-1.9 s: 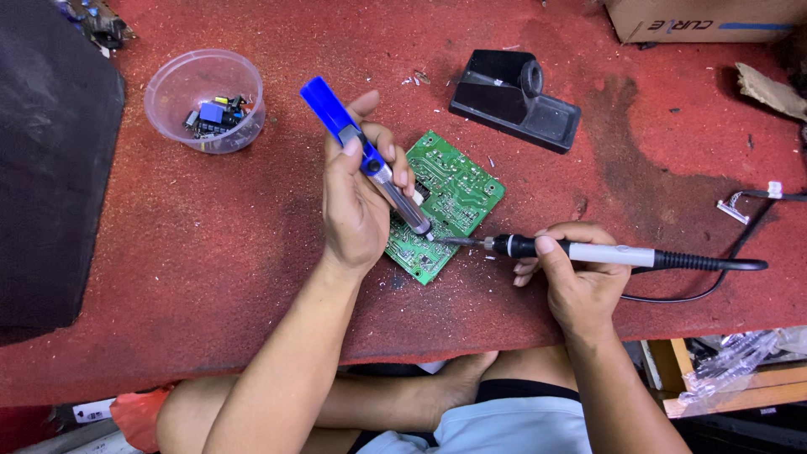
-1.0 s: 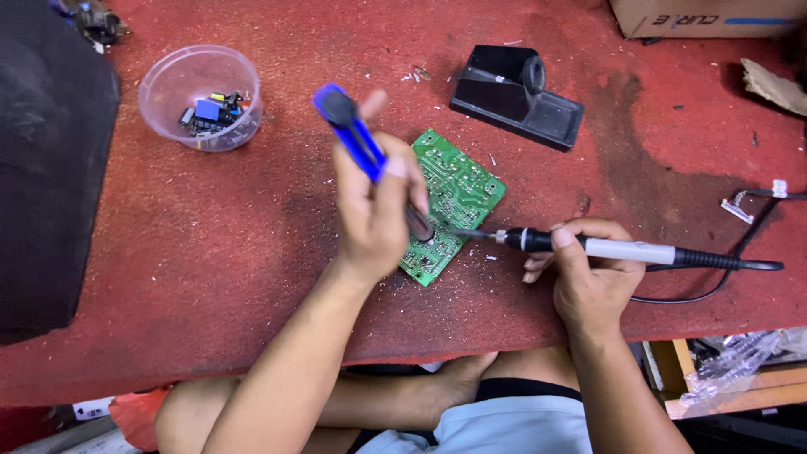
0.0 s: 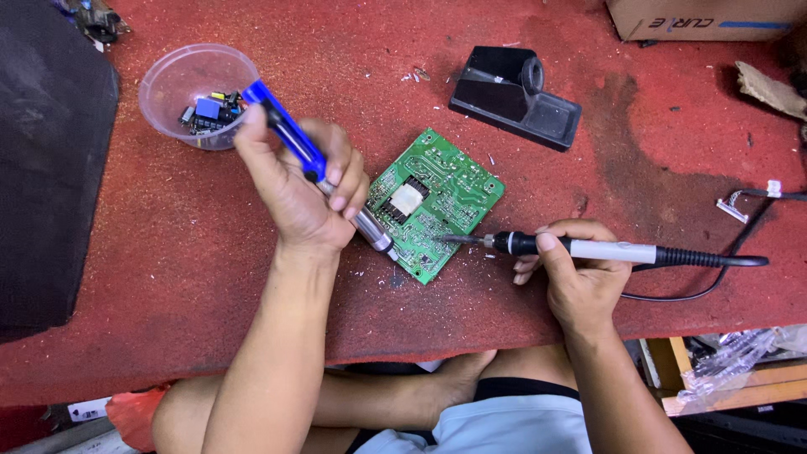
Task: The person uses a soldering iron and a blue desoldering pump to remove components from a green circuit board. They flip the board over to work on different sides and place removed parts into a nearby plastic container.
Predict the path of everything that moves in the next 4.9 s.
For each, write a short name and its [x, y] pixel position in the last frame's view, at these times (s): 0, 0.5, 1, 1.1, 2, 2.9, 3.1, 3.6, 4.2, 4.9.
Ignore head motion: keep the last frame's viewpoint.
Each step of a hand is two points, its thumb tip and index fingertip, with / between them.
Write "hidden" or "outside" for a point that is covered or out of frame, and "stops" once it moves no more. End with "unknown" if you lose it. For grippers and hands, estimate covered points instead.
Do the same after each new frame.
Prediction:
blue and silver desoldering pump: [320, 175] [335, 164] [341, 153] [340, 153] [323, 158] [319, 157] [317, 158] [302, 155] [321, 151] [331, 151]
soldering iron: [564, 247] [555, 246] [555, 249] [555, 249] [488, 228] [452, 230] [454, 234] [523, 261] [559, 231] [557, 235]
left hand: [250, 111]/[317, 155] [309, 119]/[314, 76] [311, 117]/[330, 81] [309, 116]/[329, 82] [270, 123]/[296, 97] [262, 124]/[288, 99] [261, 124]/[286, 98] [242, 124]/[268, 95] [277, 121]/[300, 87] [291, 121]/[315, 90]
right hand: [541, 234]/[547, 234] [533, 236]/[538, 233] [533, 240]/[537, 237] [532, 239]/[538, 237] [448, 241]/[472, 215] [418, 230]/[439, 210] [421, 235]/[440, 214] [499, 258]/[503, 239] [543, 217]/[533, 220] [545, 221]/[531, 224]

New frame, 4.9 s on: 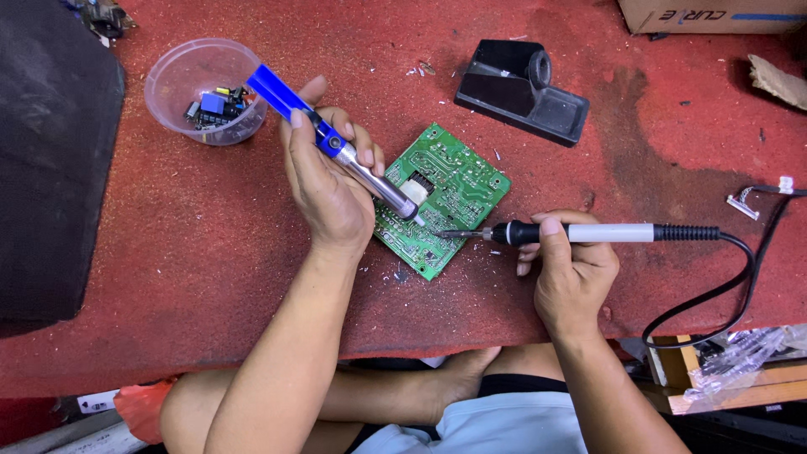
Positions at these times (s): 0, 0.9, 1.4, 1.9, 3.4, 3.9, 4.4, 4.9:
blue and silver desoldering pump: [337, 148] [345, 149] [355, 153] [364, 155] [320, 174] [337, 165] [345, 152] [347, 152]
left hand: [297, 118]/[321, 86] [307, 119]/[330, 87] [322, 124]/[346, 93] [333, 127]/[358, 97] [229, 109]/[318, 169] [314, 112]/[297, 59] [311, 110]/[322, 71] [314, 111]/[326, 73]

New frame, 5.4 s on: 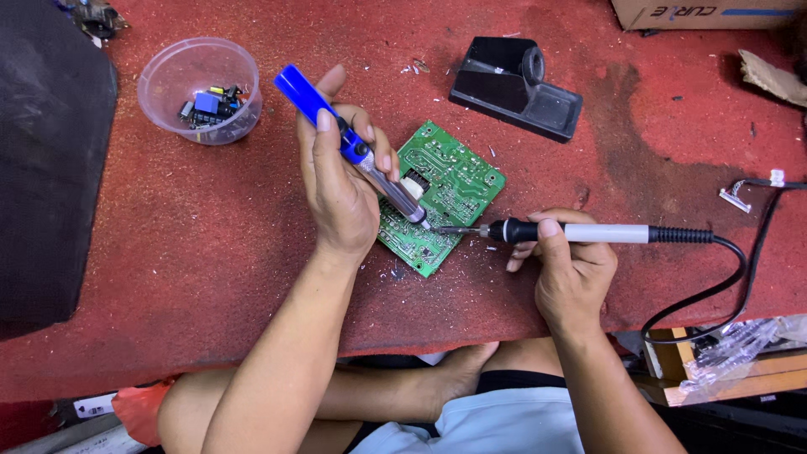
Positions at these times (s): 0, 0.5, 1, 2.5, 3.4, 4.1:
blue and silver desoldering pump: [356, 150] [378, 156] [400, 156] [334, 163] [368, 159] [434, 158]
soldering iron: [562, 232] [579, 229] [581, 229] [566, 230] [567, 230] [592, 227]
left hand: [324, 115]/[339, 75] [360, 128]/[369, 84] [420, 144]/[402, 93] [297, 100]/[336, 66] [345, 127]/[327, 75] [467, 162]/[439, 81]
right hand: [548, 220]/[535, 219] [569, 215]/[553, 214] [570, 214]/[556, 213] [552, 218]/[537, 219] [554, 218]/[540, 220] [582, 213]/[565, 212]

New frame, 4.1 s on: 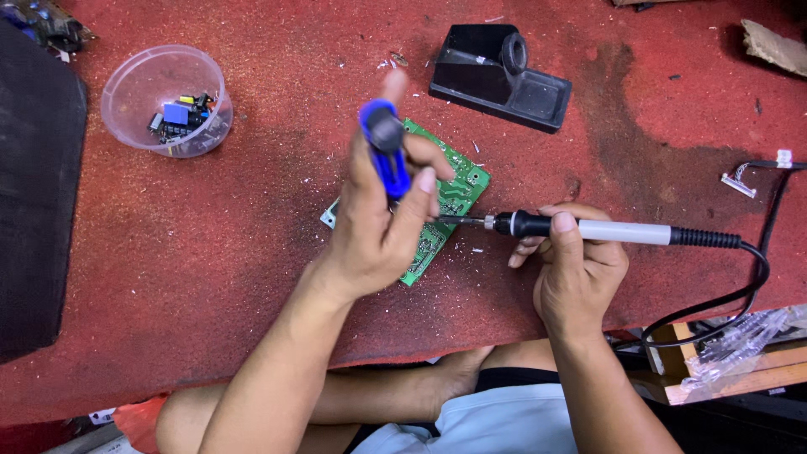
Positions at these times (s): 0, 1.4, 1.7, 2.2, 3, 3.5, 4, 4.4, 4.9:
blue and silver desoldering pump: [393, 170] [287, 173] [294, 174] [306, 159] [322, 164] [328, 165] [331, 166] [348, 168] [350, 175]
soldering iron: [575, 228] [554, 231] [545, 231] [549, 231] [547, 231] [549, 231] [548, 230] [580, 227] [576, 227]
left hand: [430, 172]/[391, 87] [240, 119]/[233, 68] [257, 121]/[231, 70] [284, 141]/[252, 74] [308, 148]/[279, 75] [314, 152]/[292, 76] [317, 151]/[300, 77] [370, 159]/[328, 88] [378, 161]/[314, 88]
right hand: [564, 215]/[547, 213] [544, 219]/[524, 221] [534, 219]/[517, 219] [537, 219]/[521, 220] [536, 218]/[519, 221] [536, 218]/[520, 220] [535, 219]/[520, 220] [573, 214]/[554, 211] [570, 215]/[548, 212]

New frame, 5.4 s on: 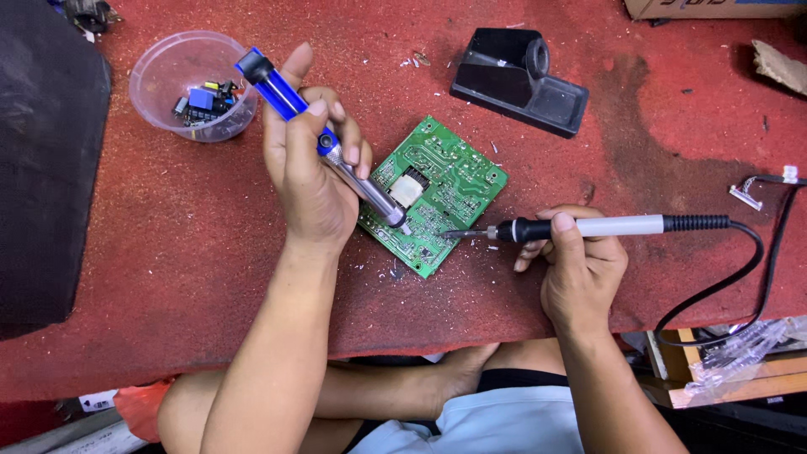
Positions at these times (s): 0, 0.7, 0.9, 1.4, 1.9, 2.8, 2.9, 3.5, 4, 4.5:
blue and silver desoldering pump: [328, 146] [314, 161] [322, 158] [334, 146] [348, 139] [367, 135] [370, 135] [402, 149] [373, 139] [333, 132]
soldering iron: [572, 227] [571, 227] [571, 228] [571, 228] [570, 229] [569, 227] [569, 227] [602, 225] [587, 226] [569, 227]
left hand: [322, 105]/[306, 52] [253, 88]/[311, 51] [298, 99]/[276, 46] [313, 101]/[307, 49] [340, 97]/[335, 55] [352, 102]/[350, 50] [358, 103]/[356, 52] [435, 145]/[423, 93] [403, 129]/[396, 108] [329, 99]/[333, 58]
right hand: [563, 214]/[543, 217] [561, 215]/[542, 216] [561, 215]/[542, 216] [562, 216]/[542, 217] [560, 216]/[542, 218] [559, 214]/[540, 217] [559, 215]/[539, 217] [599, 210]/[575, 207] [581, 213]/[560, 212] [561, 214]/[541, 215]

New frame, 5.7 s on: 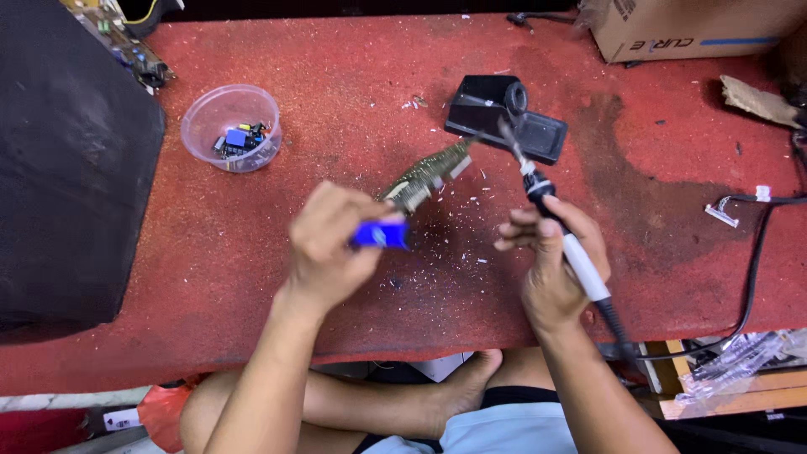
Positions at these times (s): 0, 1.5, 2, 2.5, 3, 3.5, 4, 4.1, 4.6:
blue and silver desoldering pump: [375, 235] [310, 196] [309, 196] [312, 191] [312, 185] stops
soldering iron: [561, 227] [404, 149] [397, 157] [406, 151] [420, 151] [429, 146] [443, 145] [445, 147] [428, 159]
green circuit board with brown component side: [422, 180] [370, 164] [372, 160] [382, 162] [386, 159] stops
left hand: [397, 218]/[393, 212] [324, 174]/[327, 175] [327, 174]/[330, 178] [328, 170]/[326, 181] [332, 166]/[325, 187] [335, 167]/[330, 189] [334, 164]/[329, 189] [334, 167]/[332, 187] [337, 165]/[337, 164]
right hand: [552, 222]/[551, 202] [375, 171]/[384, 131] [377, 172]/[377, 143] [387, 162]/[387, 132] [382, 168]/[402, 130] [388, 163]/[413, 123] [424, 148]/[415, 125] [425, 152]/[414, 133] [391, 176]/[401, 156]

